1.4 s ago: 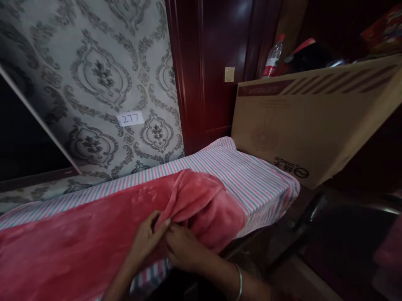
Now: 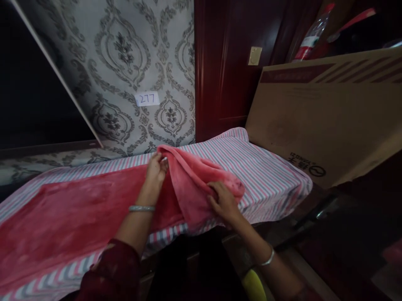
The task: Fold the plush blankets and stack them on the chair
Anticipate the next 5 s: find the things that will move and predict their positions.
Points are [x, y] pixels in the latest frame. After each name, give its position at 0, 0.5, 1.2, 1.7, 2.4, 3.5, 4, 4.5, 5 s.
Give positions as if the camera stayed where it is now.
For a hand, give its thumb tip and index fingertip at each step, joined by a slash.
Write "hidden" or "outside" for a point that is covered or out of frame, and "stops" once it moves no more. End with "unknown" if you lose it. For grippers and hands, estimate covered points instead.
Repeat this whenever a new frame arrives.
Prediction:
red plush blanket: [126, 199] [130, 203] [128, 205] [129, 204] [120, 199] [216, 168] [214, 177] [211, 179] [219, 176]
left hand: [165, 156]/[164, 155] [191, 218]/[191, 212] [204, 223]/[201, 220] [206, 225]/[207, 223] [170, 181]/[165, 167] [245, 107]/[247, 99] [229, 143]/[229, 143] [220, 144]/[219, 145] [234, 140]/[233, 138]
right hand: [213, 196]/[207, 188] [228, 214]/[220, 205] [217, 225]/[207, 209] [211, 239]/[202, 218] [229, 225]/[221, 215] [305, 147]/[310, 146] [285, 163]/[286, 163] stops

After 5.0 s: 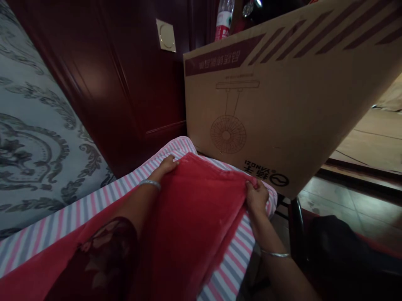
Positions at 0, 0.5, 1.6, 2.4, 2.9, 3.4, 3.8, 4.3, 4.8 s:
red plush blanket: [163, 242] [169, 227] outside outside outside outside outside outside outside
left hand: [177, 162]/[176, 159] [182, 154]/[186, 148] outside outside unknown
right hand: [247, 181]/[247, 182] [251, 179]/[250, 172] [250, 174]/[248, 168] [245, 179]/[243, 177] [250, 177]/[247, 175] unknown

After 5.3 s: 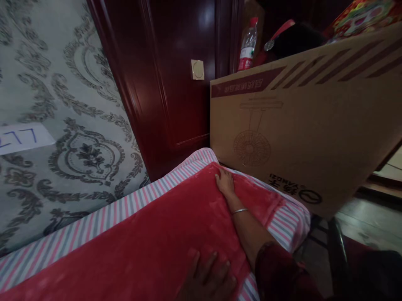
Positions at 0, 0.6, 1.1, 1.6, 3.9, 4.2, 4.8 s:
red plush blanket: [154, 247] [187, 228] [200, 221] [194, 230] outside outside outside
left hand: [224, 297]/[234, 280] [191, 172]/[189, 173] [206, 158]/[204, 161] [202, 165]/[200, 169] outside outside outside
right hand: [216, 175]/[218, 169] [239, 166]/[237, 161] [249, 167]/[245, 163] [247, 169]/[244, 166] unknown

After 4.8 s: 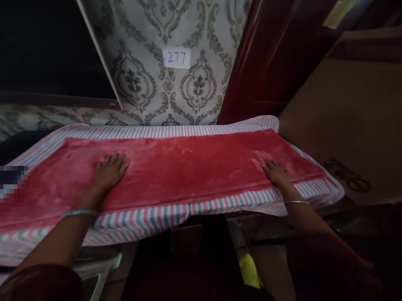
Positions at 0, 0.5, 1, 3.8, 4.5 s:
red plush blanket: [173, 167] [171, 163] [169, 165] [183, 176] [179, 174]
left hand: [128, 163]/[126, 156] [183, 198]/[186, 190] [179, 193]/[182, 193] unknown
right hand: [262, 164]/[265, 159] [250, 187]/[245, 177] [249, 182]/[243, 179] [161, 207]/[156, 203] [146, 209]/[142, 209]

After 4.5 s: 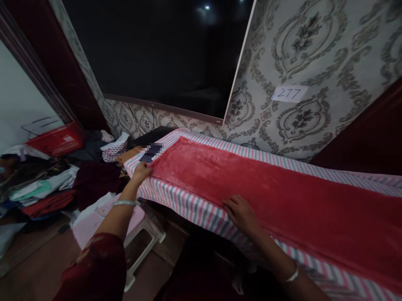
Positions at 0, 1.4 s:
red plush blanket: [267, 191] [257, 187]
right hand: [227, 205]/[221, 203] [220, 211]/[214, 196]

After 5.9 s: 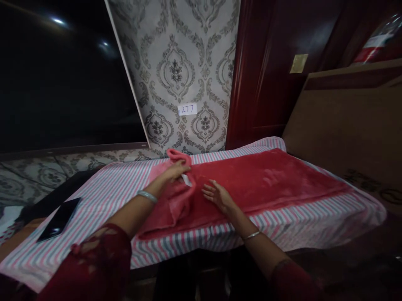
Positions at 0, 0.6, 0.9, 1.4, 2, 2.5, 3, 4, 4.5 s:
red plush blanket: [236, 182] [240, 183] [238, 185] [240, 184] [241, 184] [229, 185] [220, 179] [195, 181] [203, 184]
left hand: [188, 167]/[188, 166] [171, 203]/[172, 200] [210, 225]/[216, 215] [163, 211]/[164, 204] [156, 217]/[150, 204] [155, 241]/[151, 215] [155, 243]/[151, 217] [102, 244]/[106, 226] [109, 245]/[108, 227]
right hand: [210, 182]/[204, 183] [201, 182]/[200, 178] [207, 182]/[203, 183] [206, 189]/[204, 176] [202, 176]/[200, 166] [183, 174]/[180, 164] [158, 173]/[162, 173] [130, 163]/[133, 167] [164, 172]/[162, 170]

